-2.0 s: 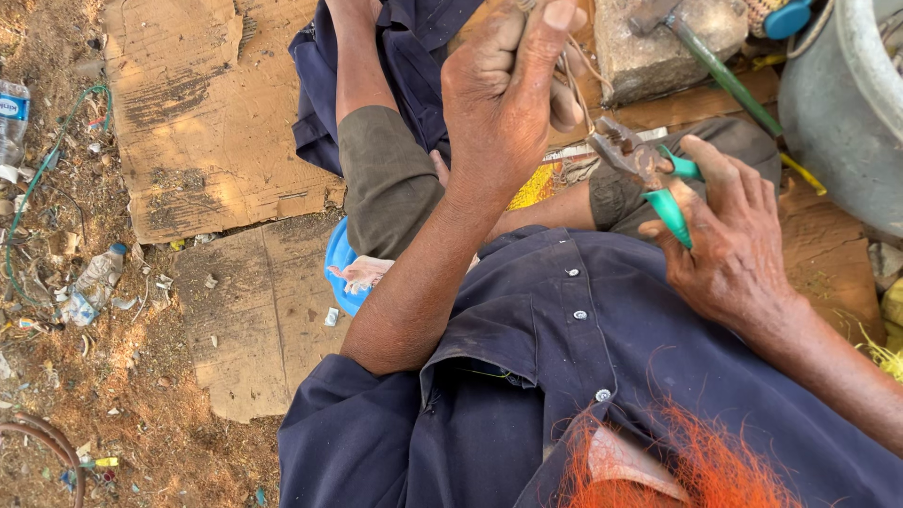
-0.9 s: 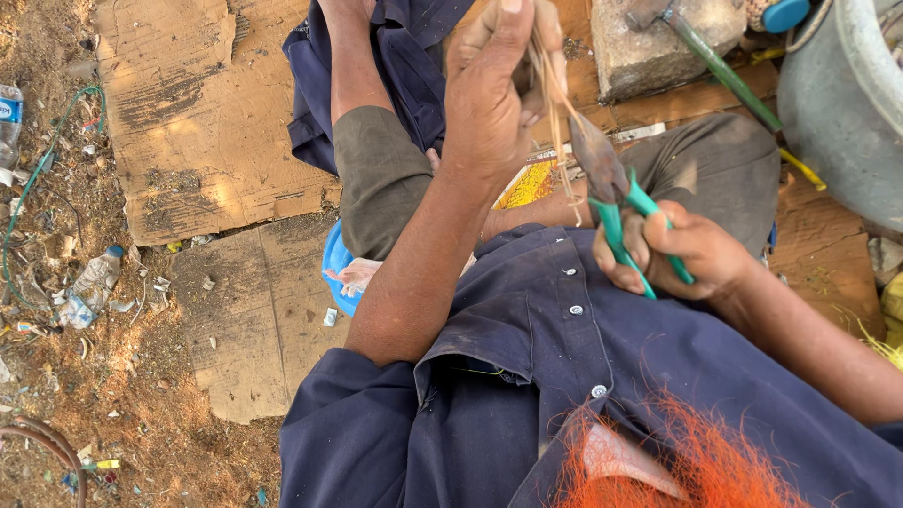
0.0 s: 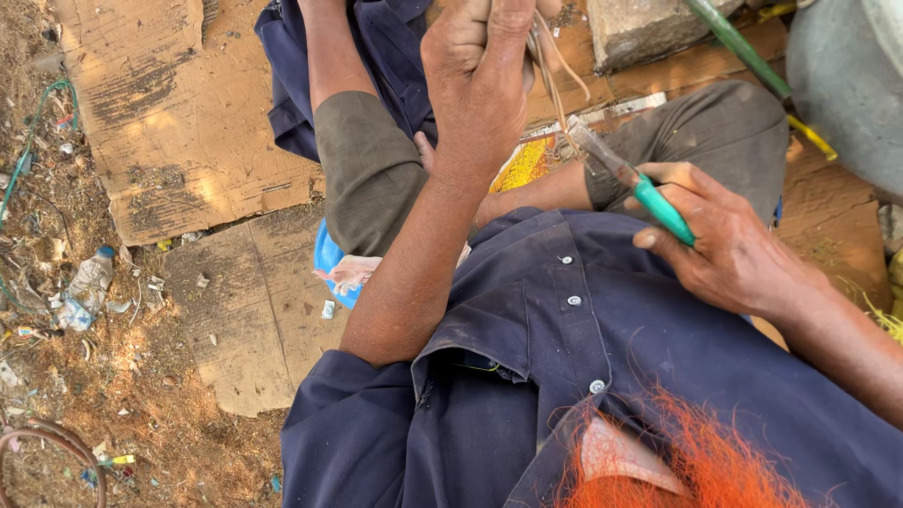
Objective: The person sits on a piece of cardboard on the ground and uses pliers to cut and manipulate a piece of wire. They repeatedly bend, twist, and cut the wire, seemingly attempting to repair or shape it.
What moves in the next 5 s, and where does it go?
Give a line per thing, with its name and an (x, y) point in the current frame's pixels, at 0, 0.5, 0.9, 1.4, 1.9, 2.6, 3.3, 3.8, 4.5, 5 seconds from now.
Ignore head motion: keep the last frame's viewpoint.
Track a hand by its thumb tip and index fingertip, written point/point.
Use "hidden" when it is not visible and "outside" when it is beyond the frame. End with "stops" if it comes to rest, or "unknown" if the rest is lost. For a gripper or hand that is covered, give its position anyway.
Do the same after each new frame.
green-handled pliers: (638, 183) (625, 172) (620, 171) (615, 189) (599, 199) (591, 145) (601, 180) (600, 151) (593, 151) (579, 158)
bundle of wire strands: (542, 49) (541, 59) (532, 66) (522, 66) (516, 49) (494, 49) (510, 54) (518, 56) (507, 65) (506, 57)
left hand: (519, 1)/(548, 21) (518, 0)/(539, 21) (509, 2)/(534, 35) (491, 15)/(523, 41) outside/(510, 9) outside/(500, 24) outside/(527, 4) (503, 4)/(532, 20) (485, 21)/(501, 46) (477, 14)/(507, 31)
right hand: (638, 242)/(635, 205) (627, 224)/(628, 171) (630, 220)/(632, 174) (615, 240)/(618, 223) (660, 227)/(644, 269) (607, 194)/(620, 163) (625, 212)/(621, 236) (613, 195)/(617, 175) (597, 199)/(613, 176) (587, 202)/(595, 219)

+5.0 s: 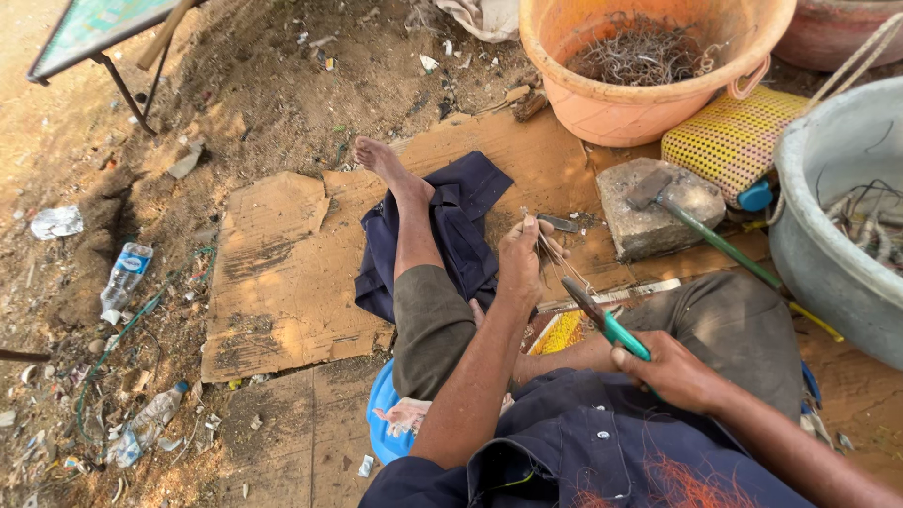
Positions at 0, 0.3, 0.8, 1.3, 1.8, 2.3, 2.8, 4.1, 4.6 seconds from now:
green-handled pliers: (604, 322) (601, 320) (606, 317) (634, 334) (661, 334) (731, 260) (805, 37) (622, 320) (621, 324)
bundle of wire strands: (547, 247) (543, 242) (537, 237) (503, 235) (536, 288) (531, 286) (539, 278) (539, 232) (538, 233)
single wire strand: hidden hidden hidden (568, 265) (608, 252) hidden hidden hidden hidden
left hand: (529, 221)/(548, 232) (521, 209)/(537, 218) (511, 204)/(530, 217) (473, 213)/(490, 219) (524, 270)/(536, 268) (517, 264)/(536, 262) (527, 260)/(545, 254) (504, 215)/(525, 207) (500, 217)/(522, 208)
right hand: (612, 357)/(621, 375) (616, 340)/(617, 367) (613, 352)/(621, 339) (638, 368)/(653, 365) (660, 362)/(670, 363) (713, 283)/(715, 274) (774, 91)/(774, 96) (629, 363)/(612, 340) (628, 366)/(611, 338)

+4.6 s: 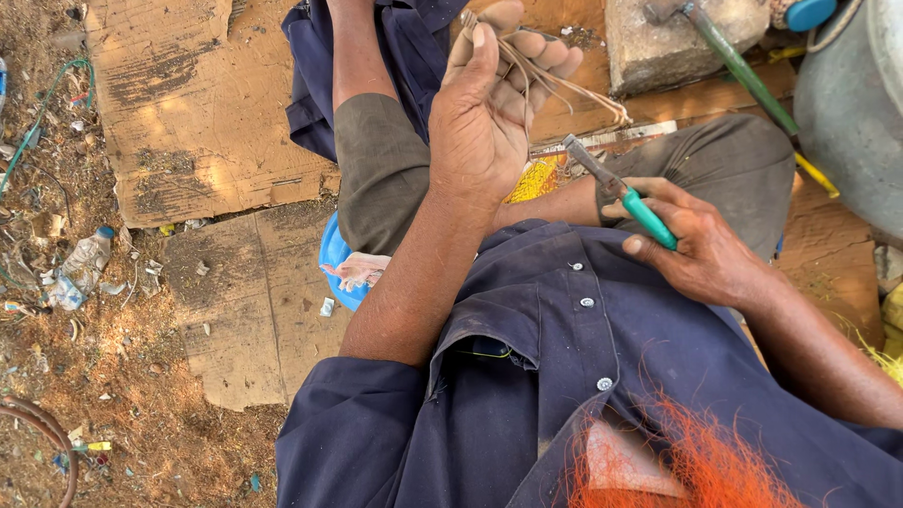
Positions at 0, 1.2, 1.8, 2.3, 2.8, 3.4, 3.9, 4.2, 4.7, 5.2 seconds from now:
green-handled pliers: (625, 193) (664, 195) (666, 193) (691, 185) (685, 195) (770, 153) (751, 204) (792, 234) stops
bundle of wire strands: (533, 68) (532, 103) (528, 101) (523, 92) (525, 92) (529, 86) (534, 102) (544, 115) (589, 127) (596, 146)
left hand: (474, 39)/(510, 21) (512, 73)/(534, 73) (510, 76)/(528, 81) (512, 78)/(524, 82) (517, 73)/(529, 83) (526, 74)/(528, 78) (552, 91)/(558, 99) (562, 102)/(565, 109) (612, 138)/(608, 142) (616, 153)/(611, 158)
right hand: (627, 246)/(609, 210) (650, 243)/(649, 241) (649, 239)/(641, 228) (651, 221)/(637, 211) (645, 216)/(641, 216) (720, 192)/(748, 175) (705, 236)/(747, 226) (744, 156)/(757, 123) (618, 182)/(621, 163) (622, 195)/(627, 193)

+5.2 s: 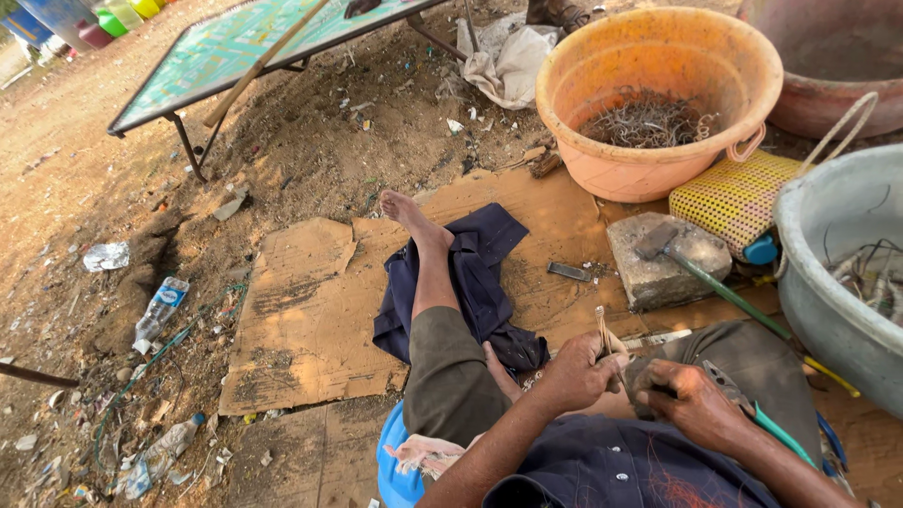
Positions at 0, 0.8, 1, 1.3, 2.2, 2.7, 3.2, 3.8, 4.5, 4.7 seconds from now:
left hand: (625, 358)/(623, 362) (622, 369)/(626, 368) (618, 362)/(624, 362) (612, 351)/(620, 363) (627, 375)/(637, 384) (629, 372)/(633, 380) (620, 358)/(616, 368) (599, 359)/(606, 401) (608, 357)/(613, 371) (605, 354)/(612, 369)
right hand: (640, 397)/(645, 396) (634, 408)/(643, 411) (636, 403)/(645, 403) (644, 398)/(645, 403) (660, 397)/(633, 407) (648, 392)/(626, 403) (647, 386)/(644, 399) (662, 403)/(671, 406) (643, 417)/(640, 414) (639, 421)/(645, 422)

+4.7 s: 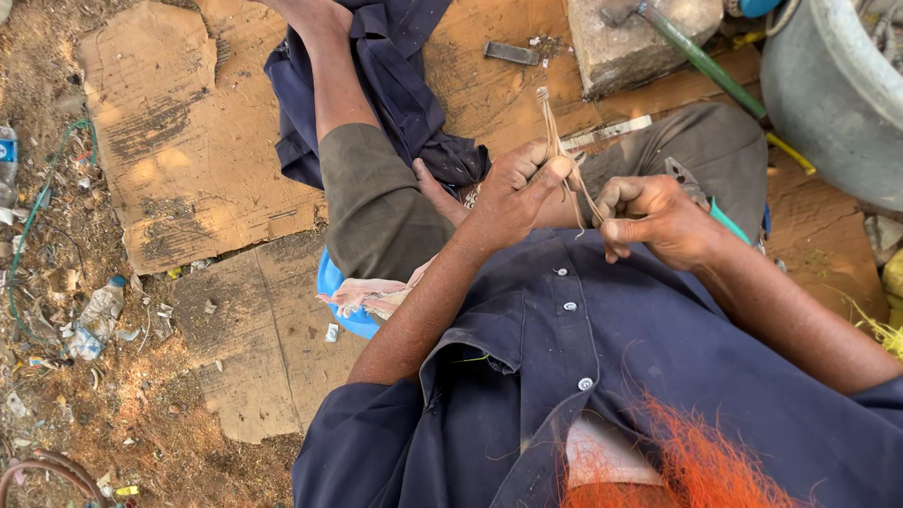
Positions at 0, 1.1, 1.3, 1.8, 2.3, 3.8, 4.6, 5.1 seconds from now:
green-handled pliers: (705, 203) (705, 203) (705, 203) (705, 203) (705, 203) (678, 248) (665, 253) (663, 253)
bundle of wire strands: (563, 155) (551, 159) (552, 165) (549, 171) (559, 176) (540, 165) stops
left hand: (565, 165)/(573, 179) (553, 156)/(561, 170) (551, 153)/(563, 169) (541, 157)/(556, 173) (552, 164)/(566, 173) (524, 150)/(534, 150) (528, 152)/(535, 150) (534, 155)/(541, 157)
right hand: (602, 231)/(608, 229) (613, 228)/(596, 221) (610, 227)/(596, 217) (602, 226)/(605, 215) (616, 226)/(618, 213) (699, 305)/(687, 296) (679, 301)/(663, 281) (677, 296)/(668, 283)

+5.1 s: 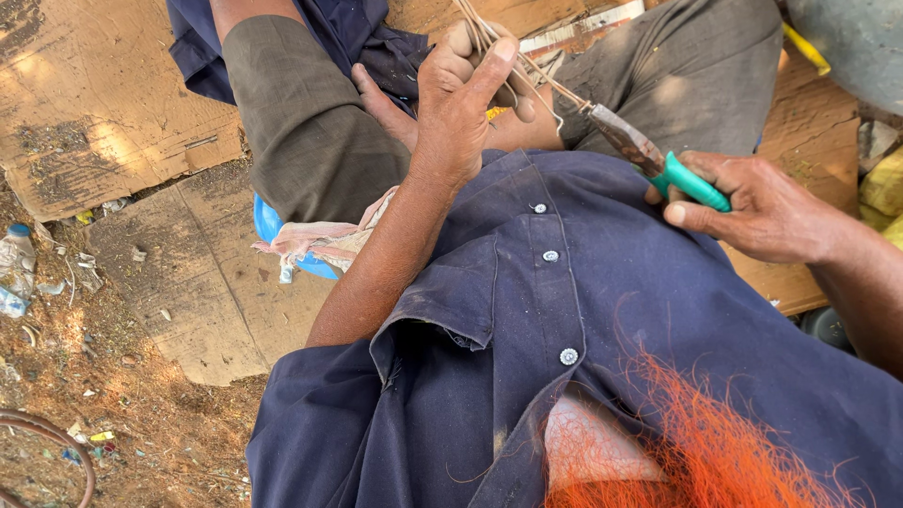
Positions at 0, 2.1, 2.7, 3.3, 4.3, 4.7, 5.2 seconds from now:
green-handled pliers: (662, 168) (658, 126) outside outside (711, 134) stops
bundle of wire strands: (519, 59) outside (490, 36) (486, 39) (519, 86) (511, 91) (484, 64)
left hand: (505, 45)/(514, 47) outside (471, 4)/outside (465, 17)/(478, 13) (496, 58)/(524, 50) (487, 56)/(516, 50) (440, 40)/(464, 41)
right hand: (667, 214)/(656, 197) (645, 174)/(662, 174) outside/(723, 2) outside (569, 138)/(565, 143) (575, 162)/(573, 168) (619, 155)/(619, 164)

